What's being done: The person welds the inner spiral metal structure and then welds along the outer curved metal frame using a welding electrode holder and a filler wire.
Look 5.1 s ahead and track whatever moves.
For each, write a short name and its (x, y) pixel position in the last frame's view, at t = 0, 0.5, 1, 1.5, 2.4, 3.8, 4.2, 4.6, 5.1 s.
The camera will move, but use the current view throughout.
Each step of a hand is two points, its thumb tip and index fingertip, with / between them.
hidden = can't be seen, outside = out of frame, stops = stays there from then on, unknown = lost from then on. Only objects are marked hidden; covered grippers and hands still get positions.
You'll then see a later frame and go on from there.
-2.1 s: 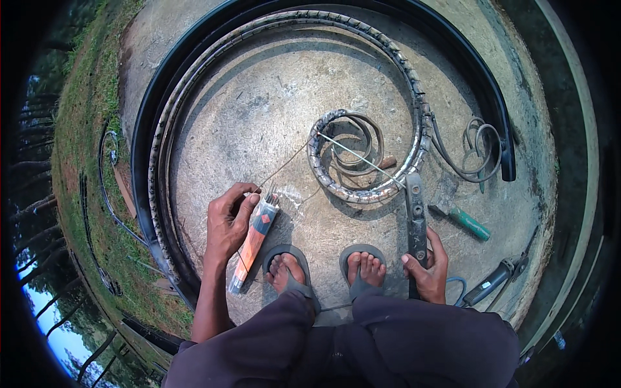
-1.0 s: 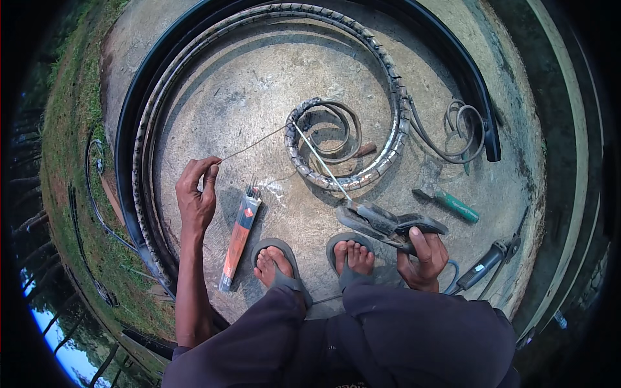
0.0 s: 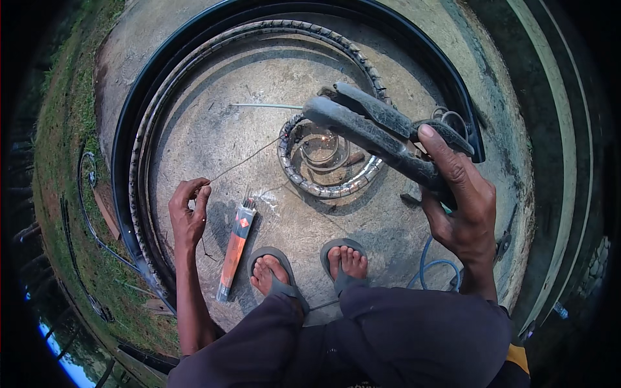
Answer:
black welding electrode holder with rod: (388, 138) (400, 220) (386, 211) (394, 207) (405, 209) (398, 202) (439, 184) (440, 166) (442, 122)
thin bent filler wire: (238, 164) (238, 156) (241, 159) (241, 160) (246, 158) (240, 161) (162, 142) (232, 97) (255, 78)
left hand: (208, 186)/(206, 181) (210, 178)/(207, 178) (213, 178)/(211, 183) (213, 180)/(210, 184) (218, 180)/(215, 175) (207, 183)/(209, 183) (154, 170)/(162, 165) (219, 151)/(221, 141) (233, 118)/(232, 111)
right hand: (435, 183)/(426, 130) (403, 244)/(413, 217) (400, 238)/(406, 212) (391, 241)/(407, 203) (400, 234)/(422, 207) (392, 230)/(417, 197) (414, 219)/(446, 183) (421, 214)/(450, 168) (438, 177)/(468, 133)

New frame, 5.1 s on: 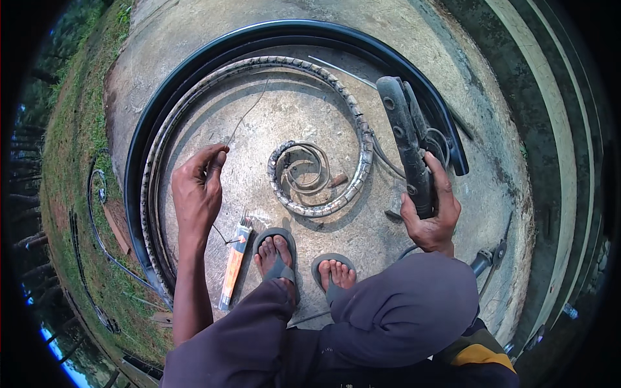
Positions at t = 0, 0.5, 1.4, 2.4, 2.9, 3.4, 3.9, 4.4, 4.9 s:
black welding electrode holder with rod: (408, 144) (393, 150) (370, 138) (384, 169) (394, 170) (377, 152) (353, 135) stops
thin bent filler wire: (244, 117) (266, 99) (276, 96) (291, 104) (283, 102) (271, 98) (273, 94) (276, 90) (276, 90)
left hand: (226, 152)/(226, 146) (245, 126)/(248, 124) (253, 121)/(256, 118) (265, 129)/(268, 125) (259, 128)/(262, 124) (251, 126)/(253, 122) (252, 122)/(254, 119) (254, 117)/(256, 114) (254, 118)/(256, 114)
right hand: (410, 195)/(432, 153) (392, 186)/(404, 153) (378, 173)/(382, 138) (392, 199)/(399, 167) (397, 201)/(408, 174) (380, 184)/(391, 153) (369, 170)/(372, 135) stops

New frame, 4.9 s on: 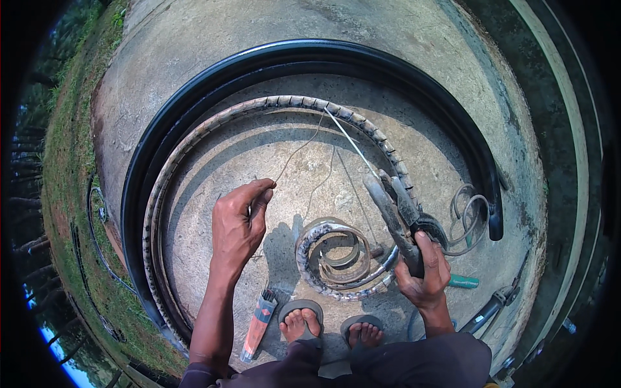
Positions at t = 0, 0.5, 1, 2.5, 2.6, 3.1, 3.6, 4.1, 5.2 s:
black welding electrode holder with rod: (396, 218) (395, 217) (394, 216) (391, 214) (391, 214) (408, 224) (371, 199) (358, 191) (354, 192)
thin bent filler wire: (295, 151) (294, 151) (294, 152) (293, 150) (292, 151) (246, 173) (252, 146) stops
left hand: (269, 193)/(270, 185) (268, 193)/(269, 184) (268, 193)/(270, 183) (268, 190)/(270, 180) (268, 192)/(270, 183) (225, 218)/(225, 209) (230, 192)/(233, 182) (234, 192)/(237, 182) (236, 191)/(237, 181)
right hand: (406, 255)/(419, 229) (405, 255)/(417, 229) (404, 255)/(417, 227) (402, 253)/(415, 226) (402, 254)/(416, 227) (405, 262)/(428, 238) (386, 243)/(398, 214) (379, 238)/(386, 203) (375, 236)/(381, 200)

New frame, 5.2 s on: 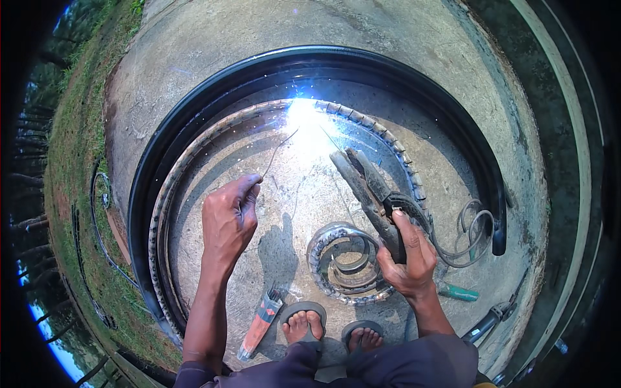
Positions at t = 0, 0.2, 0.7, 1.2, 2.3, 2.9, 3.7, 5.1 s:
black welding electrode holder with rod: (373, 199) (374, 199) (399, 214) (365, 241) (317, 305) (318, 334) (249, 351) (226, 329)
thin bent filler wire: (278, 149) (277, 148) (252, 174) (244, 209) (225, 338) (204, 353) (185, 344) (180, 337)
left hand: (255, 189)/(257, 179) (256, 190)/(256, 180) (234, 215)/(236, 205) (230, 250)/(230, 239) (275, 341)/(268, 334) (217, 373)/(216, 367) (191, 360)/(192, 353) (190, 359)/(192, 352)
right hand: (388, 244)/(400, 209) (388, 245)/(403, 211) (397, 263)/(420, 233) (374, 286)/(387, 256) (328, 333)/(325, 304) (330, 356)/(331, 338) (268, 372)/(257, 354) (254, 349)/(228, 338)

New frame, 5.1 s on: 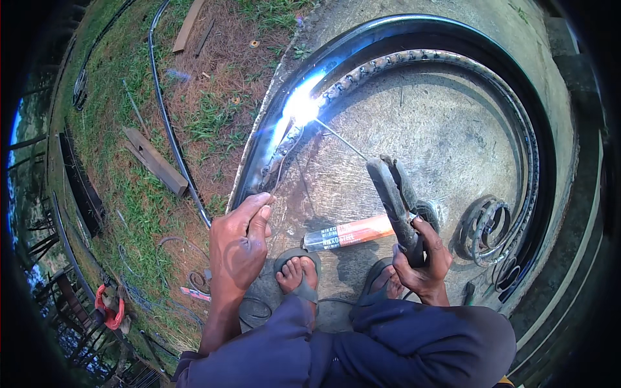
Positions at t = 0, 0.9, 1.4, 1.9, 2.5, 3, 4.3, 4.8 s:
black welding electrode holder with rod: (397, 206) (394, 206) (397, 208) (398, 207) (390, 217) stops
thin bent filler wire: (282, 164) (285, 164) (284, 165) (282, 166) (273, 182) (276, 176) stops
left hand: (265, 207)/(268, 198) (266, 210)/(271, 201) (266, 210)/(269, 200) (265, 212)/(268, 201) (255, 226)/(259, 216) (259, 220)/(265, 212) stops

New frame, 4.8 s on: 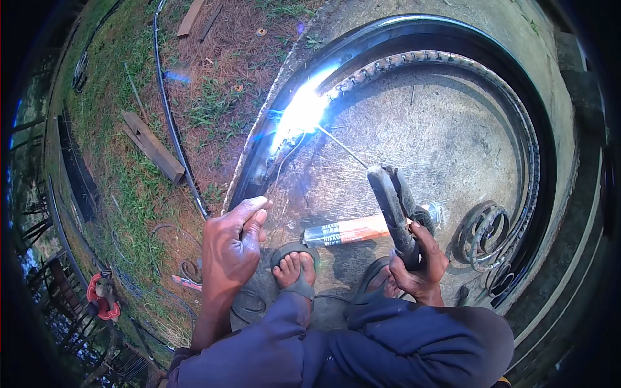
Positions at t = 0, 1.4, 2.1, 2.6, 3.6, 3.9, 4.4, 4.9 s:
black welding electrode holder with rod: (396, 211) (372, 233) (389, 219) (382, 220) (387, 219) (382, 218) stops
thin bent filler wire: (281, 165) (270, 177) (268, 182) (270, 181) (273, 179) stops
left hand: (259, 212)/(265, 202) (252, 220)/(259, 214) (249, 227)/(256, 219) (252, 225)/(257, 216) (255, 223)/(261, 215) (255, 220)/(262, 213) stops
right hand: (396, 252)/(414, 222) (389, 256)/(404, 234) (390, 251)/(406, 230) (388, 253)/(402, 230) (389, 253)/(405, 231) (386, 252)/(401, 228) stops

